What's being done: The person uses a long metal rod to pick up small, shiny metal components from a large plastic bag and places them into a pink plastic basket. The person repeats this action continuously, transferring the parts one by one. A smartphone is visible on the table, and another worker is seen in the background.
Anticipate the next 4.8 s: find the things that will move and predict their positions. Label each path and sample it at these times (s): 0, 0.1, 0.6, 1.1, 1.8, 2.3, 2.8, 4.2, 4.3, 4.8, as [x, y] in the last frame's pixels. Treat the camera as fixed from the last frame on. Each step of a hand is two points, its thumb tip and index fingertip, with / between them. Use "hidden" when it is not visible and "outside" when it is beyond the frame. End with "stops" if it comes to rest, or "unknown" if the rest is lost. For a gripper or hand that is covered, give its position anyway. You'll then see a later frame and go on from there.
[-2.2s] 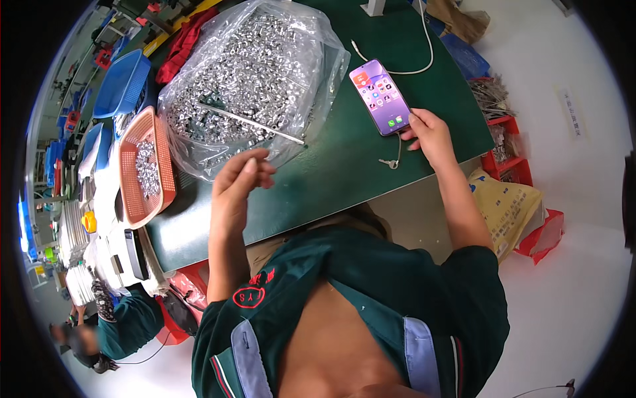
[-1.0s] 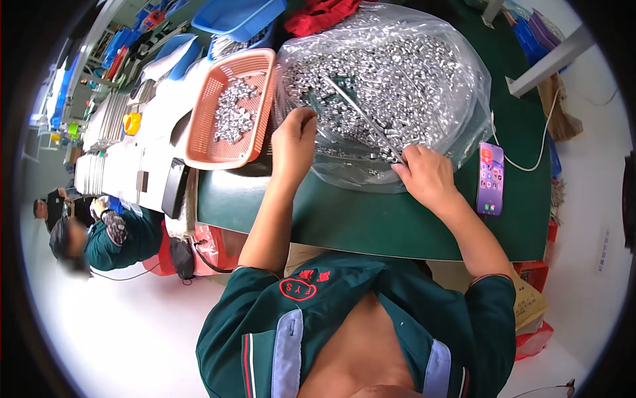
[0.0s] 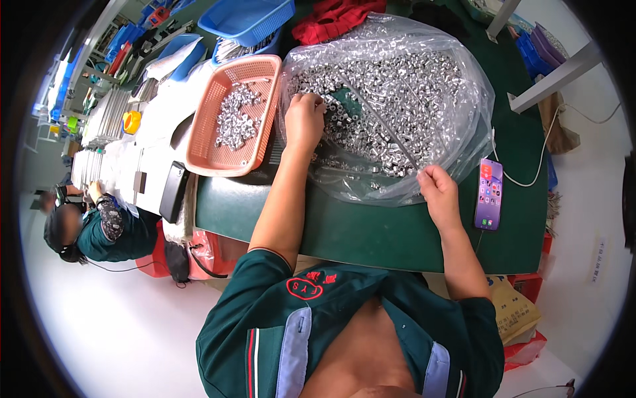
long metal rod: [384, 126] [380, 126] [368, 133] [375, 135] [366, 138] [369, 141] [374, 137] [365, 133] stops
left hand: [322, 105]/[318, 101] [322, 100]/[320, 99] [306, 98]/[316, 95] [317, 97]/[328, 101] [283, 84]/[312, 75] [314, 93]/[301, 68] [319, 91]/[340, 95] [307, 92]/[315, 89] [308, 94]/[317, 91] [314, 90]/[322, 96]
right hand: [419, 175]/[420, 179] [419, 175]/[420, 180] [419, 180]/[421, 184] [424, 177]/[427, 178] [418, 180]/[421, 181] [417, 182]/[421, 182] [415, 180]/[418, 182] [412, 185]/[412, 190] [412, 186]/[412, 189] [417, 182]/[419, 186]

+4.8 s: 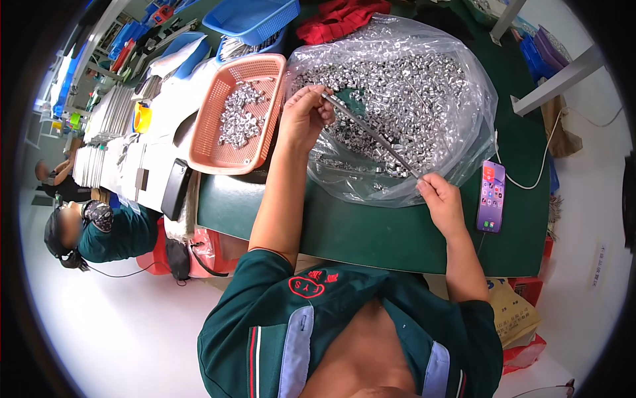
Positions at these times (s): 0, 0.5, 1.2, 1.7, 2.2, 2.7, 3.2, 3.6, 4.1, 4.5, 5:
long metal rod: [372, 135] [389, 117] [383, 123] [368, 132] [376, 141] [383, 124] [385, 124] [384, 126] [372, 133] [373, 140] [380, 129]
small shiny metal part: hidden hidden hidden [311, 90] [331, 100] hidden hidden hidden hidden hidden hidden
left hand: [318, 88]/[326, 94] [341, 93]/[347, 94] [328, 111]/[328, 106] [301, 87]/[311, 85] [331, 98]/[332, 97] [337, 110]/[337, 104] [335, 112]/[335, 105] [332, 113]/[335, 106] [314, 92]/[322, 89] [322, 96]/[327, 97] [335, 119]/[335, 110]

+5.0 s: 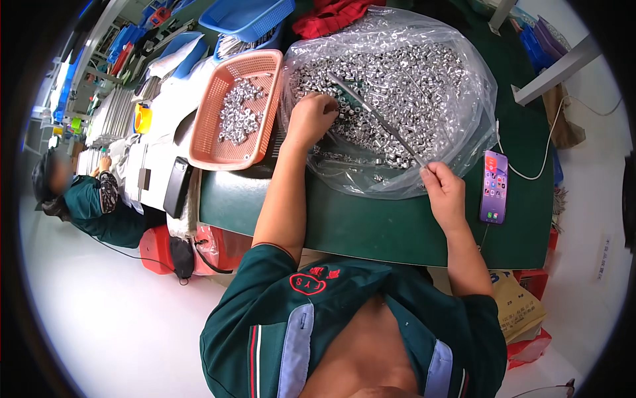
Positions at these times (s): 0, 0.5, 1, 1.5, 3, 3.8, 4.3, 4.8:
long metal rod: [379, 120] [381, 120] [372, 122] [372, 121] [385, 112] [372, 123] [382, 125] [393, 106]
left hand: [333, 112]/[333, 103] [301, 90]/[311, 79] [322, 86]/[320, 78] [305, 87]/[312, 79] [337, 103]/[341, 96] [311, 87]/[314, 77] [365, 121]/[370, 107] [354, 91]/[355, 83]

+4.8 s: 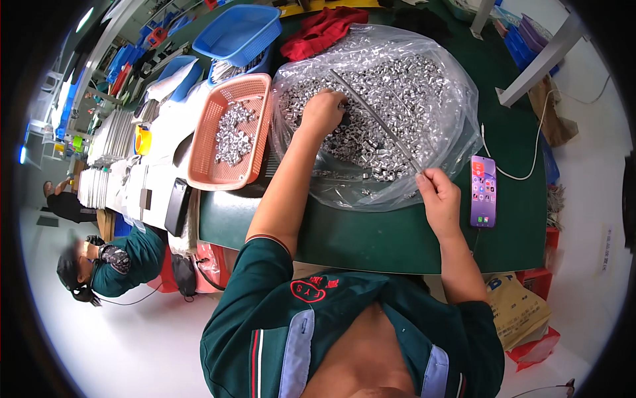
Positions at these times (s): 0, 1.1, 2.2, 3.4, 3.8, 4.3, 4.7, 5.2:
long metal rod: [377, 121] [360, 141] [359, 141] [358, 143] [362, 145] [372, 125] [373, 125] [361, 142]
small shiny metal part: hidden hidden hidden hidden hidden hidden [323, 93] [306, 112]
left hand: [341, 109]/[342, 101] [296, 111]/[301, 104] [300, 107]/[301, 105] [301, 110]/[297, 108] [312, 108]/[312, 101] [338, 108]/[330, 103] [316, 94]/[323, 89] [296, 110]/[313, 107]
right hand: [419, 176]/[422, 178] [410, 183]/[414, 184] [411, 183]/[415, 183] [409, 183]/[413, 184] [406, 184]/[411, 186] [416, 177]/[418, 181] stops

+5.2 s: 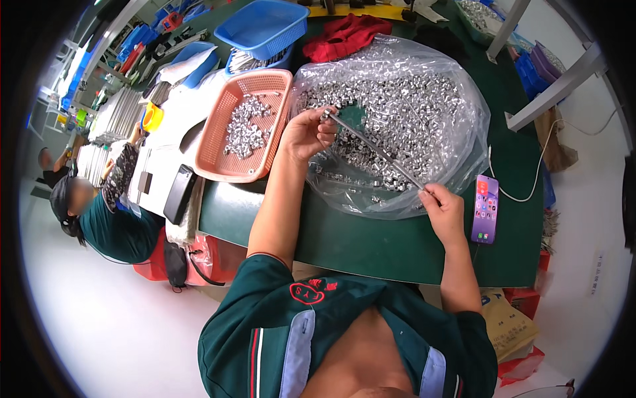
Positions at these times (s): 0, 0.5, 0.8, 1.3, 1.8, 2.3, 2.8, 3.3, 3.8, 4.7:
long metal rod: [375, 150] [382, 150] [370, 149] [387, 144] [383, 140] [383, 143] [372, 149] [373, 150] [390, 143] [377, 146]
small shiny metal part: [325, 114] [343, 115] hidden hidden hidden hidden hidden hidden hidden hidden
left hand: [316, 111]/[332, 110] [336, 117]/[345, 114] [314, 107]/[321, 108] [344, 114]/[346, 117] [328, 121]/[326, 115] [323, 111]/[323, 110] [321, 109]/[327, 106] [324, 104]/[327, 105] [345, 107]/[352, 117] [333, 111]/[331, 108]

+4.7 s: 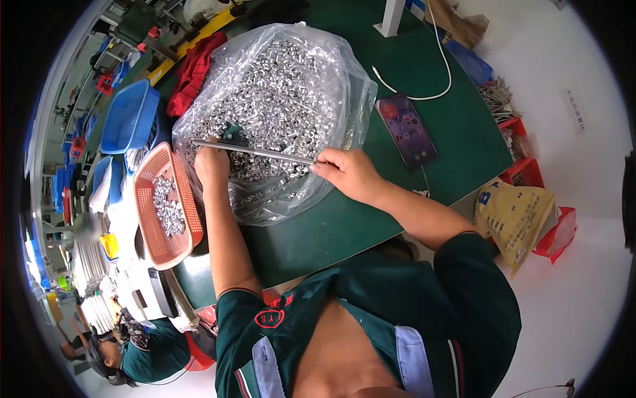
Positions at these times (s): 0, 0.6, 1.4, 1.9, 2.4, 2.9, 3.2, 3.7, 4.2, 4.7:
long metal rod: [256, 152] [267, 150] [262, 152] [264, 151] [265, 149] [262, 140] [263, 152] [264, 139] [266, 153] [269, 156]
small shiny metal part: hidden hidden hidden hidden hidden hidden hidden [232, 150] [209, 149] hidden
left hand: [219, 145]/[217, 142] [196, 161]/[202, 154] [197, 157]/[201, 150] [199, 152]/[208, 148] [204, 151]/[208, 148] [199, 152]/[205, 144] [199, 149]/[211, 140] [224, 147]/[233, 135] [201, 154]/[209, 137] [206, 152]/[220, 141]

